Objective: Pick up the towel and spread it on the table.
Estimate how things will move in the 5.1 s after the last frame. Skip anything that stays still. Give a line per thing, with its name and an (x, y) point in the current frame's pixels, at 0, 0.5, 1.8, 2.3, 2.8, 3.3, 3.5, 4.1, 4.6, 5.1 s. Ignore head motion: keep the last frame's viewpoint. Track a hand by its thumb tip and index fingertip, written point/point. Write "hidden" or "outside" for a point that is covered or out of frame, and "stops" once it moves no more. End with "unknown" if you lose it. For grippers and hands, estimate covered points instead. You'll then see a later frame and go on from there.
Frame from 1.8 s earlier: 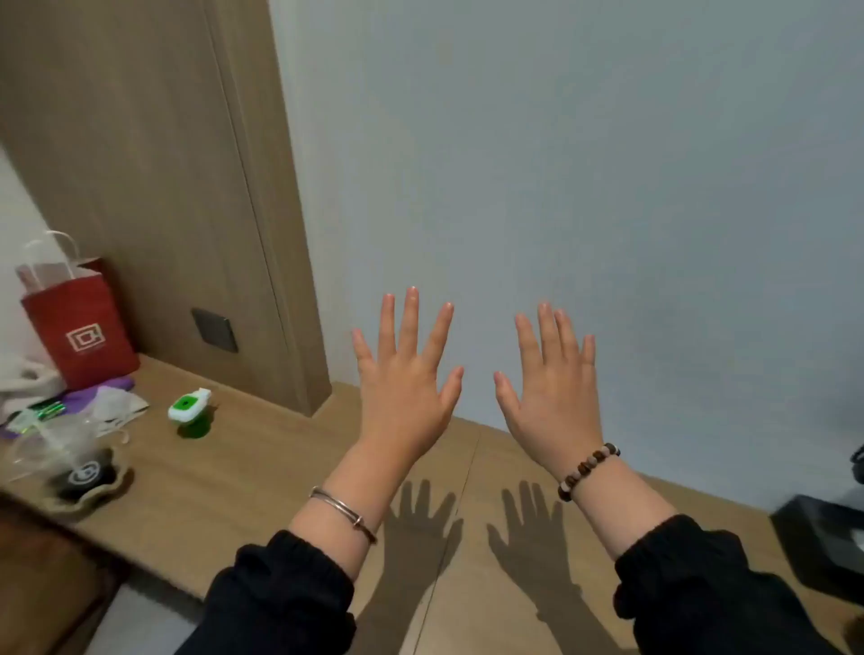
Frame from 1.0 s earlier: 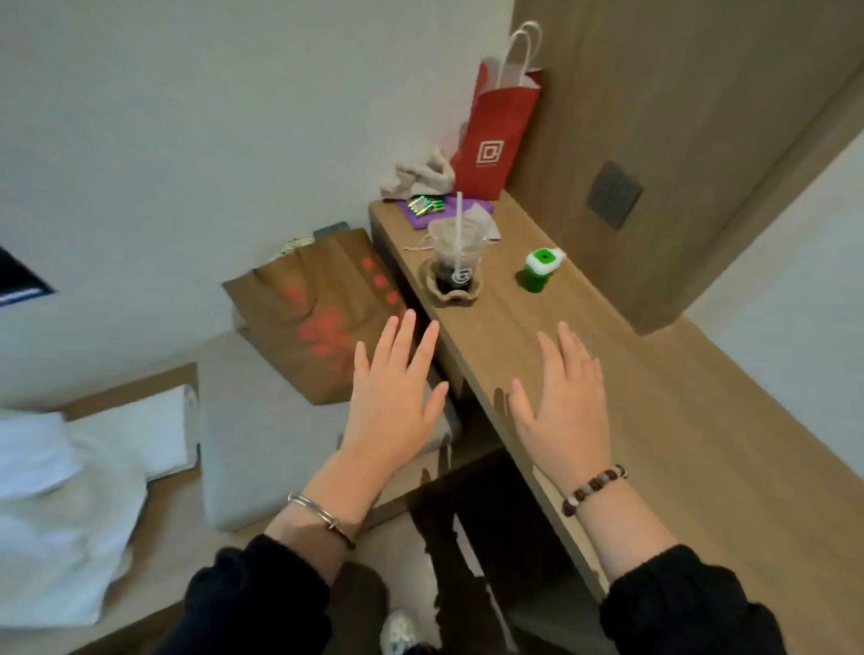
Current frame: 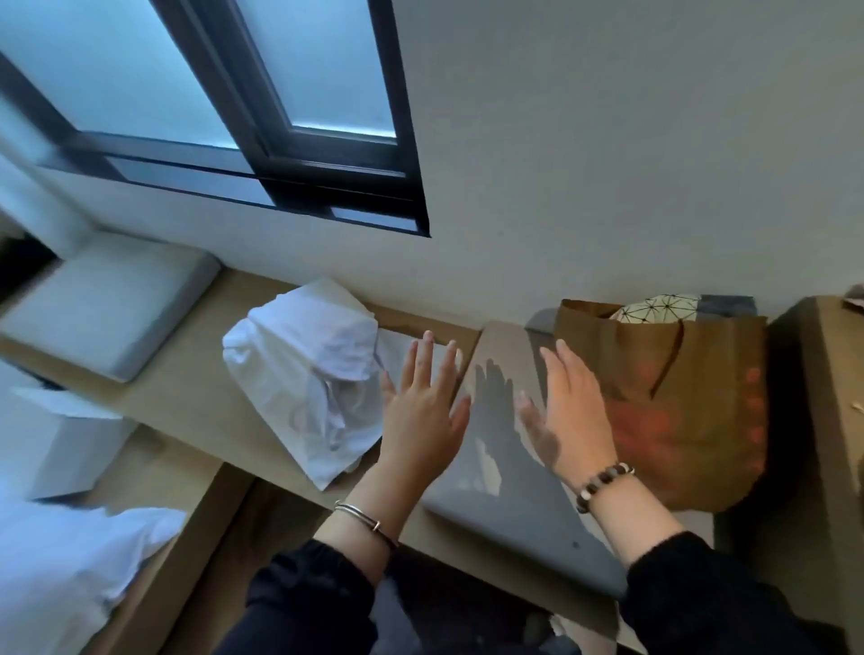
white towel: (311, 371) (311, 371) (298, 358) (238, 309) (238, 298) (532, 483) outside hidden hidden outside
left hand: (465, 391)/(449, 343) (257, 332)/(257, 297) (280, 333)/(284, 325) (246, 209)/(253, 215) (284, 184)/(280, 194) (607, 408)/(536, 401) outside unknown
right hand: (516, 385)/(544, 346) (305, 340)/(331, 314) (322, 337)/(319, 320) (267, 226)/(266, 211) (304, 195)/(290, 187) (662, 464)/(653, 464) outside unknown

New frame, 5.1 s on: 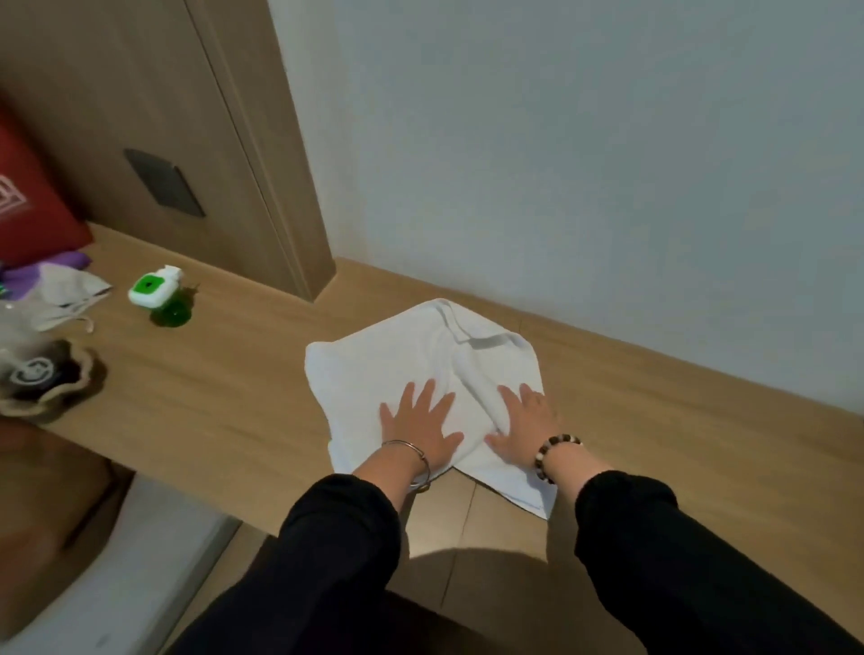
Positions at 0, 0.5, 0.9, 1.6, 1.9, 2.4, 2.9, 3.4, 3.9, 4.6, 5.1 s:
white towel: (432, 385) (436, 377) (454, 413) (477, 543) (501, 551) (506, 593) (469, 524) (439, 449) (434, 444) (501, 493) (477, 531)
left hand: (456, 428)/(448, 388) (457, 394)/(446, 367) (448, 412)/(440, 373) (397, 478)/(382, 433) (426, 475)/(409, 442) (472, 491)/(492, 491) (309, 420)/(330, 383) (401, 470)/(384, 423) (397, 487)/(383, 456) (304, 524)/(326, 512) (427, 566)/(420, 590)
right hand: (486, 429)/(503, 383) (485, 402)/(496, 374) (499, 389)/(510, 397) (550, 473)/(545, 493) (598, 468)/(581, 472) (577, 447)/(545, 482) (670, 460)/(659, 422) (538, 461)/(527, 405) (472, 491)/(478, 445) (626, 443)/(618, 417) (529, 503)/(510, 506)

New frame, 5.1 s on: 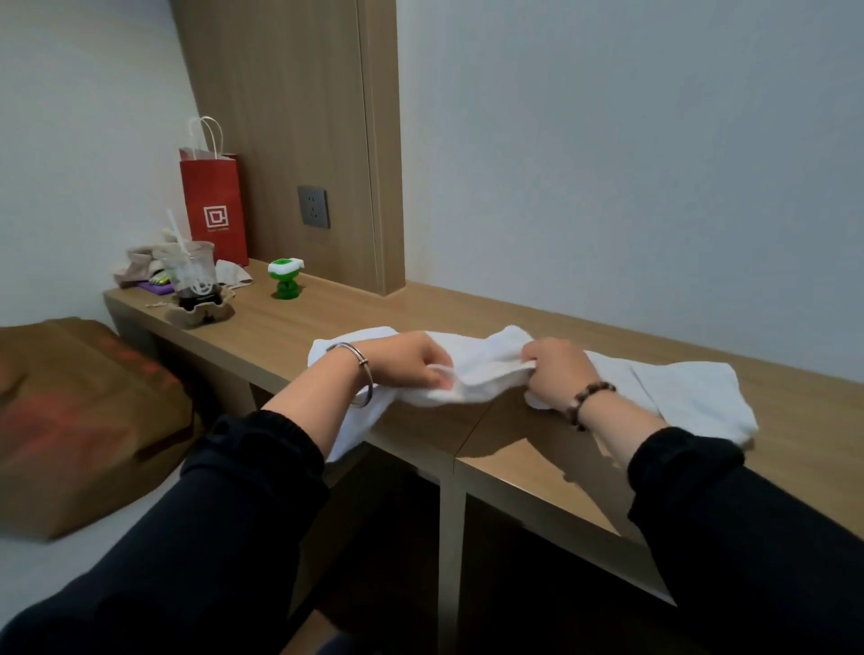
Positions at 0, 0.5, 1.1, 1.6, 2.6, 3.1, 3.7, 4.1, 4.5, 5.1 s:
white towel: (493, 371) (505, 426) (492, 421) (466, 403) (462, 404) (464, 402) (482, 399) (492, 406) (507, 417) (546, 436)
left hand: (446, 382)/(438, 390) (494, 393)/(470, 371) (498, 407)/(486, 372) (475, 358)/(473, 362) (527, 412)/(531, 386) (515, 398)/(518, 375) (499, 380)/(508, 367) (522, 404)/(526, 377) (551, 427)/(564, 399) (503, 388)/(499, 362)
right hand: (543, 373)/(526, 378) (565, 394)/(566, 407) (608, 327)/(603, 324) (669, 397)/(664, 378) (671, 380)/(663, 378) (665, 384)/(655, 397) (664, 395)/(668, 415) (626, 393)/(627, 402) (684, 357)/(707, 327) (658, 404)/(670, 386)

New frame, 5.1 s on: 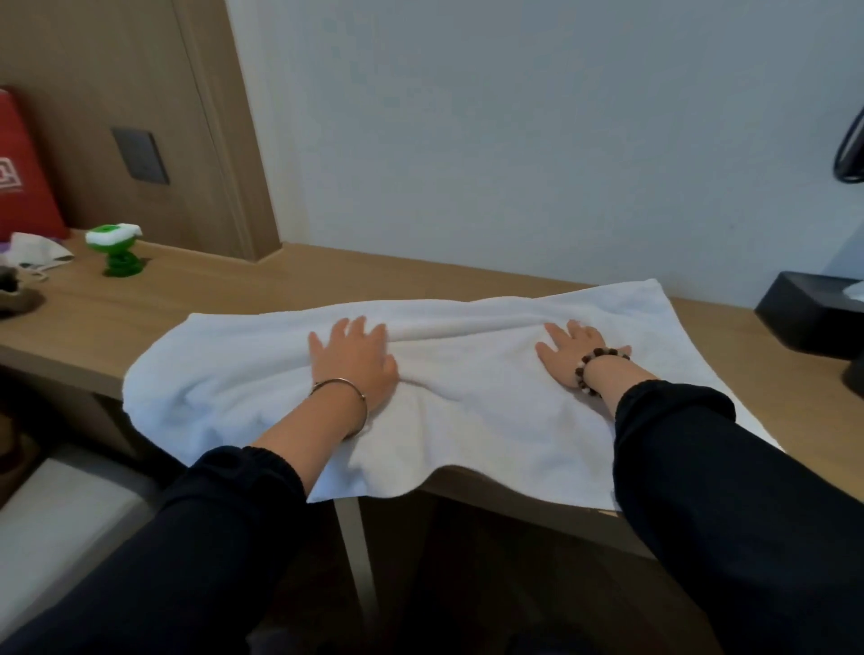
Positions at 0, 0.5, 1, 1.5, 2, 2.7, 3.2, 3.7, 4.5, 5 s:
white towel: (439, 392) (465, 404) (461, 401) (435, 399) (400, 393) (384, 382) (386, 380) (392, 373) (399, 362) (442, 381)
left hand: (386, 351)/(381, 323) (379, 364)/(367, 335) (361, 337)/(350, 312) (301, 337)/(286, 313) (301, 336)/(284, 312) (302, 334)/(286, 311) (305, 335)/(287, 310) (294, 276)/(294, 267) (303, 277)/(300, 260) (420, 317)/(408, 292)
right hand: (539, 344)/(550, 324) (497, 314)/(500, 294) (442, 339)/(451, 315) (377, 320)/(392, 300) (354, 284)/(368, 285) (362, 271)/(354, 259) (322, 299)/(330, 282) (328, 301)/(337, 283) (327, 288)/(335, 270) (497, 285)/(500, 296)

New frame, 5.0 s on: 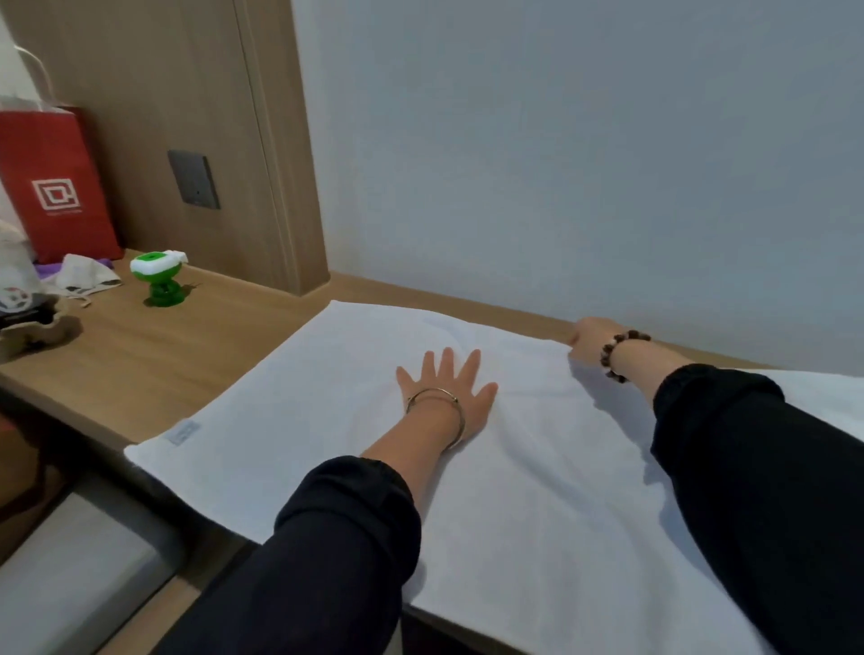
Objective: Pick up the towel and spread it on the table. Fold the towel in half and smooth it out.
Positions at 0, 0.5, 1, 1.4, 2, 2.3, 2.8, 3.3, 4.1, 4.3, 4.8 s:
white towel: (506, 459) (505, 456) (513, 446) (513, 446) (513, 446) (513, 446) (513, 446) (513, 446) (513, 446) (513, 446) (467, 438)
left hand: (487, 383)/(472, 348) (488, 382)/(472, 343) (482, 380)/(466, 347) (469, 374)/(460, 346) (610, 442)/(593, 397) (609, 440)/(589, 394) (607, 441)/(588, 397) (568, 451)/(565, 411) (299, 400)/(289, 370) (270, 393)/(261, 368) (149, 422)/(124, 439)
right hand: (579, 345)/(582, 357) (574, 341)/(586, 346) (540, 373)/(549, 354) (653, 373)/(665, 354) (735, 404)/(746, 385) (719, 401)/(748, 384) (747, 457)/(764, 430) (696, 446)/(699, 419) (414, 402)/(429, 370) (415, 402)/(430, 369) (346, 417)/(363, 380)

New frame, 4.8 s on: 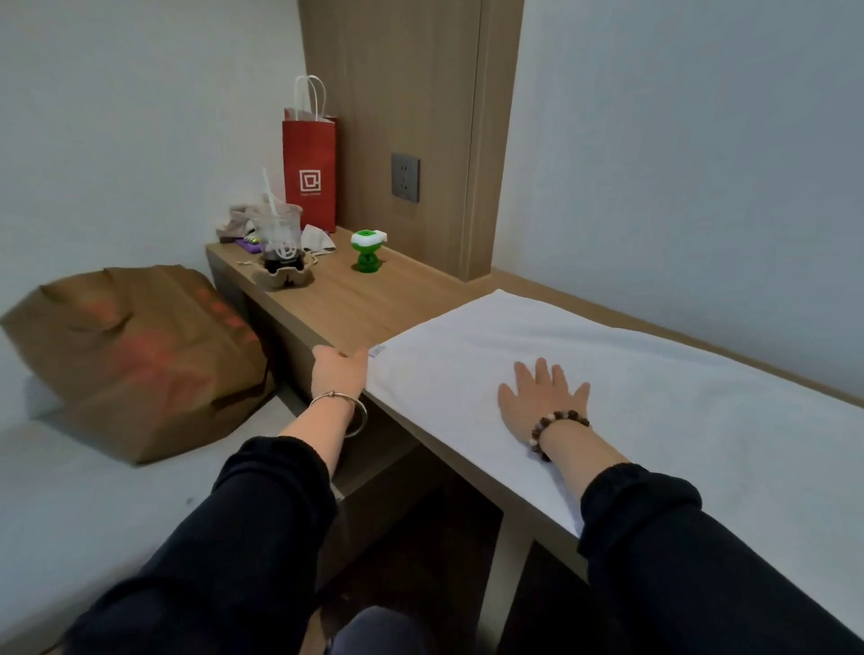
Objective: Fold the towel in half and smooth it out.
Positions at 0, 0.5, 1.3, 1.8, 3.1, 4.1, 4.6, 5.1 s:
white towel: (614, 425) (656, 456) (751, 514) (680, 519) (669, 513) (671, 505) stops
left hand: (361, 350)/(341, 359) (496, 291)/(493, 305) (688, 473)/(674, 429) (584, 387)/(595, 361) (647, 420)/(655, 391) (649, 422)/(658, 391) (649, 420)/(655, 388) (628, 414)/(617, 378)
right hand: (503, 383)/(518, 359) (618, 340)/(621, 331) (765, 450)/(799, 440) (731, 421)/(777, 463) (827, 382)/(777, 370) outside/(859, 389) (767, 376)/(791, 357) (711, 417)/(723, 394)

